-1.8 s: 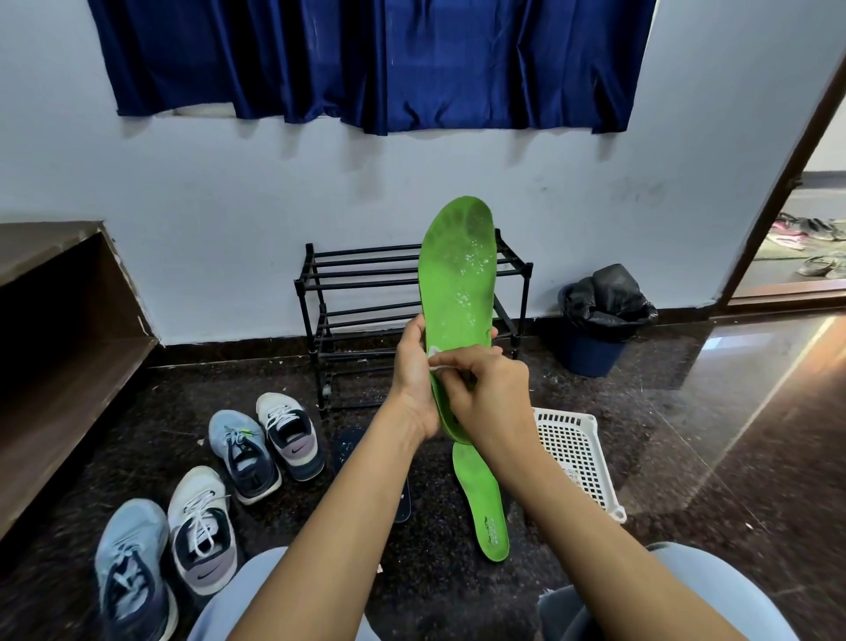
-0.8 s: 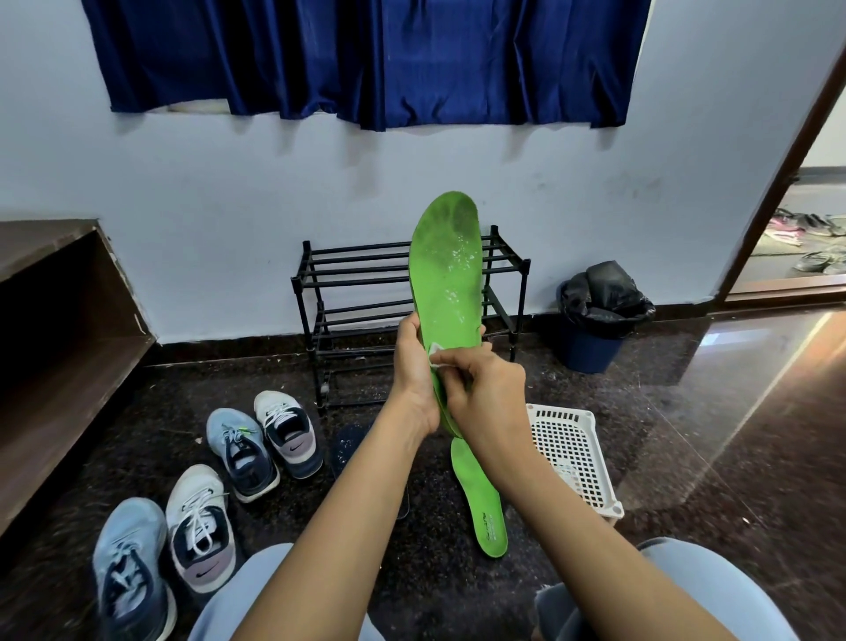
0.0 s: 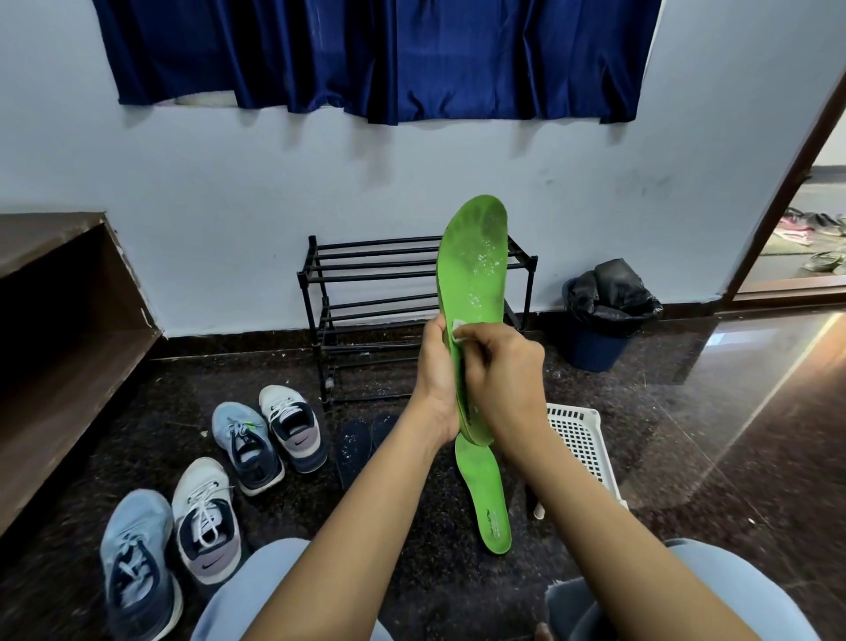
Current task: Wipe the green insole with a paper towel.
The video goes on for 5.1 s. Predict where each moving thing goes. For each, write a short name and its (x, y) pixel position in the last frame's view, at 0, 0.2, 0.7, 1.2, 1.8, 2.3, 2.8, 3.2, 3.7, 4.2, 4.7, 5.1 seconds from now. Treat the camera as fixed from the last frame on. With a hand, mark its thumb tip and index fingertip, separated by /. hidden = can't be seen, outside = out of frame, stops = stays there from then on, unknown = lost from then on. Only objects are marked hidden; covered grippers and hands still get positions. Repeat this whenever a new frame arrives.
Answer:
green insole: (473, 319) (461, 316) (463, 312) (455, 306) (455, 308) (448, 302) (446, 307) (451, 309) (457, 312) (450, 311) (457, 315) (465, 316)
small white paper towel: (459, 330) (449, 347) (454, 347) (455, 343) (460, 343) (454, 343) (441, 344) (432, 344) (436, 347) (430, 350) (435, 345) (444, 329)
left hand: (448, 319)/(488, 333) (437, 313)/(487, 326) (437, 309)/(483, 320) (428, 303)/(471, 314) (427, 301)/(474, 321) (401, 287)/(475, 308) (399, 301)/(472, 322) (407, 302)/(475, 319) (416, 302)/(485, 328) (410, 303)/(472, 322) (424, 305)/(473, 319) (413, 304)/(486, 324)
right hand: (467, 341)/(454, 332) (456, 352)/(443, 347) (458, 352)/(449, 355) (461, 365)/(458, 361) (474, 375)/(467, 371) (464, 372)/(460, 364) (452, 361)/(442, 359) (448, 360)/(428, 352) (448, 353)/(429, 343) (442, 359)/(425, 348) (449, 355)/(431, 343) (457, 340)/(442, 327)

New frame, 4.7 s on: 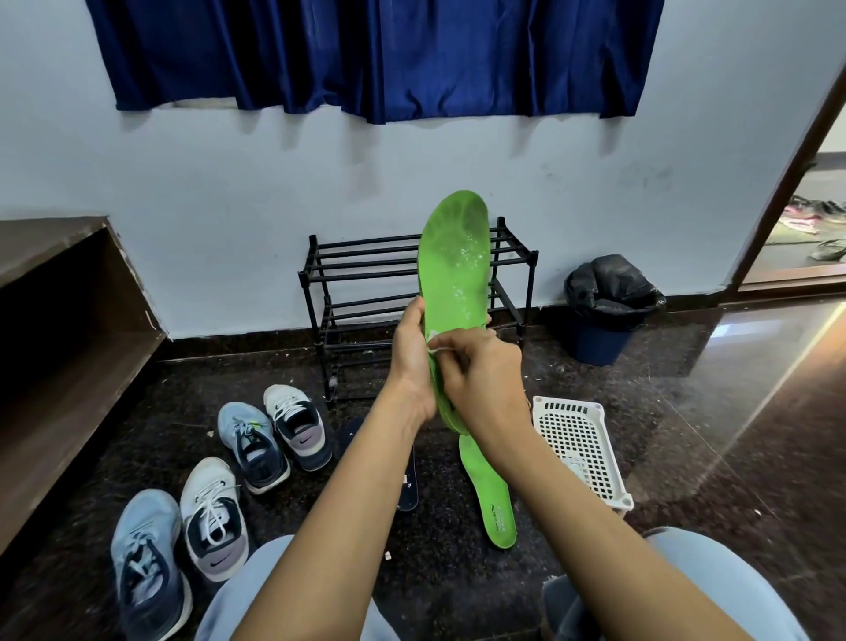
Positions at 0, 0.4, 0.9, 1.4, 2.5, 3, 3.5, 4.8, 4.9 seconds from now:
small white paper towel: (434, 342) (442, 325) (447, 330) (443, 338) (438, 346) (443, 340) (454, 326) (466, 328) (474, 319)
left hand: (423, 302)/(472, 315) (412, 302)/(485, 320) (440, 309)/(483, 319) (433, 308)/(477, 316) (405, 290)/(473, 309) (417, 290)/(468, 311) (405, 279)/(483, 305) (418, 283)/(493, 313) (424, 283)/(500, 315)
right hand: (448, 351)/(430, 340) (456, 337)/(440, 324) (458, 339)/(445, 331) (454, 347)/(440, 339) (452, 354)/(435, 347) (457, 358)/(446, 353) (469, 351)/(460, 349) (487, 341)/(469, 334) (495, 333)/(478, 326)

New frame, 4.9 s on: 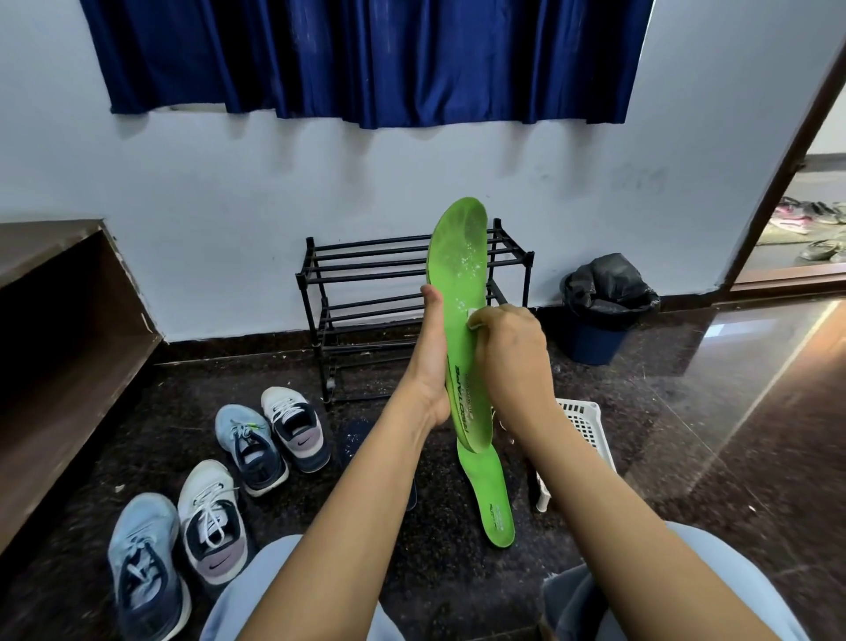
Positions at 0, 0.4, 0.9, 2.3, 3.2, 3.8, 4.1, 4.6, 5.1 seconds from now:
green insole: (464, 324) (463, 328) (469, 331) (468, 332) (471, 332) (464, 336) (469, 340) (472, 344) (475, 346)
small white paper towel: (472, 319) (468, 324) (475, 322) (462, 321) (464, 319) (455, 330) (456, 324) stops
left hand: (423, 283)/(497, 315) (425, 288)/(497, 320) (433, 288)/(502, 316) (435, 291)/(498, 314) (442, 293)/(500, 312) (431, 293)/(491, 313) (436, 295)/(495, 315) stops
right hand: (492, 332)/(476, 325) (488, 335)/(473, 332) (494, 334)/(477, 328) (481, 335)/(465, 330) (481, 331)/(464, 326) (470, 343)/(452, 336) (472, 336)/(455, 330) (467, 332)/(452, 324) (463, 330)/(450, 323)

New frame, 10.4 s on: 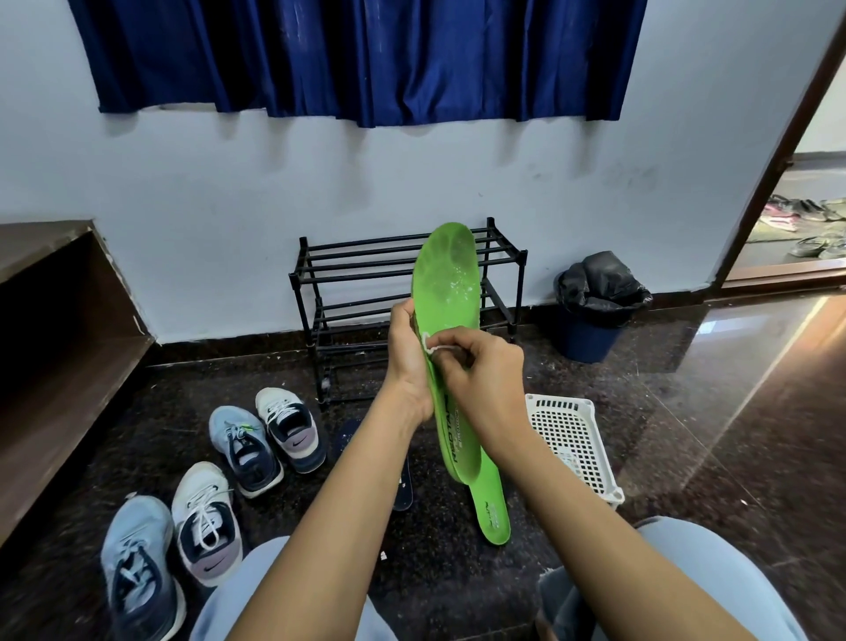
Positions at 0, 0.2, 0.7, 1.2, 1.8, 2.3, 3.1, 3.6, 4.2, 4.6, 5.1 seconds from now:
green insole: (452, 352) (465, 359) (454, 355) (449, 352) (446, 354) (452, 360) (451, 356) (451, 358) (461, 361) (457, 364) (458, 368)
small white paper towel: (428, 344) (444, 327) (437, 331) (437, 344) (438, 342) (446, 331) (450, 345) (456, 344) (478, 322) (478, 324) (482, 315)
left hand: (417, 300)/(463, 312) (438, 306)/(480, 323) (419, 289)/(477, 311) (414, 287)/(473, 309) (410, 289)/(472, 313) (418, 292)/(480, 315) (417, 289)/(476, 317) (419, 288)/(480, 319) (432, 290)/(495, 317) (430, 290)/(492, 323) (434, 291)/(492, 329)
right hand: (443, 351)/(428, 341) (457, 336)/(444, 324) (449, 337)/(436, 330) (445, 348)/(435, 344) (444, 345)/(435, 342) (456, 337)/(443, 334) (465, 346)/(451, 340) (472, 345)/(459, 341) (496, 326)/(478, 319) (490, 325)/(476, 322) (498, 321)/(481, 315)

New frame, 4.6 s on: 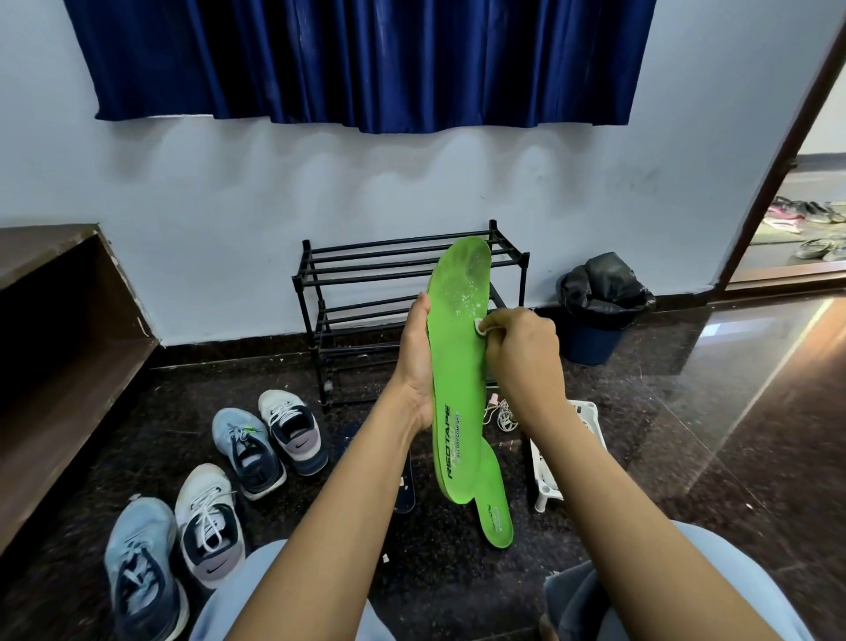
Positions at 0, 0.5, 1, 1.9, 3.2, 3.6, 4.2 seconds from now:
green insole: (459, 366) (460, 370) (459, 374) (465, 380) (459, 380) (461, 382) (468, 384)
small white paper towel: (480, 326) (484, 317) (482, 325) (462, 338) (451, 342) (450, 341) (452, 329)
left hand: (432, 292)/(493, 325) (436, 293)/(494, 331) (437, 298)/(492, 333) (438, 303)/(494, 330) stops
right hand: (492, 327)/(478, 324) (500, 323)/(483, 317) (500, 330)/(482, 324) (477, 339)/(459, 338) (461, 345)/(447, 341) (459, 342)/(447, 341) (464, 336)/(450, 329)

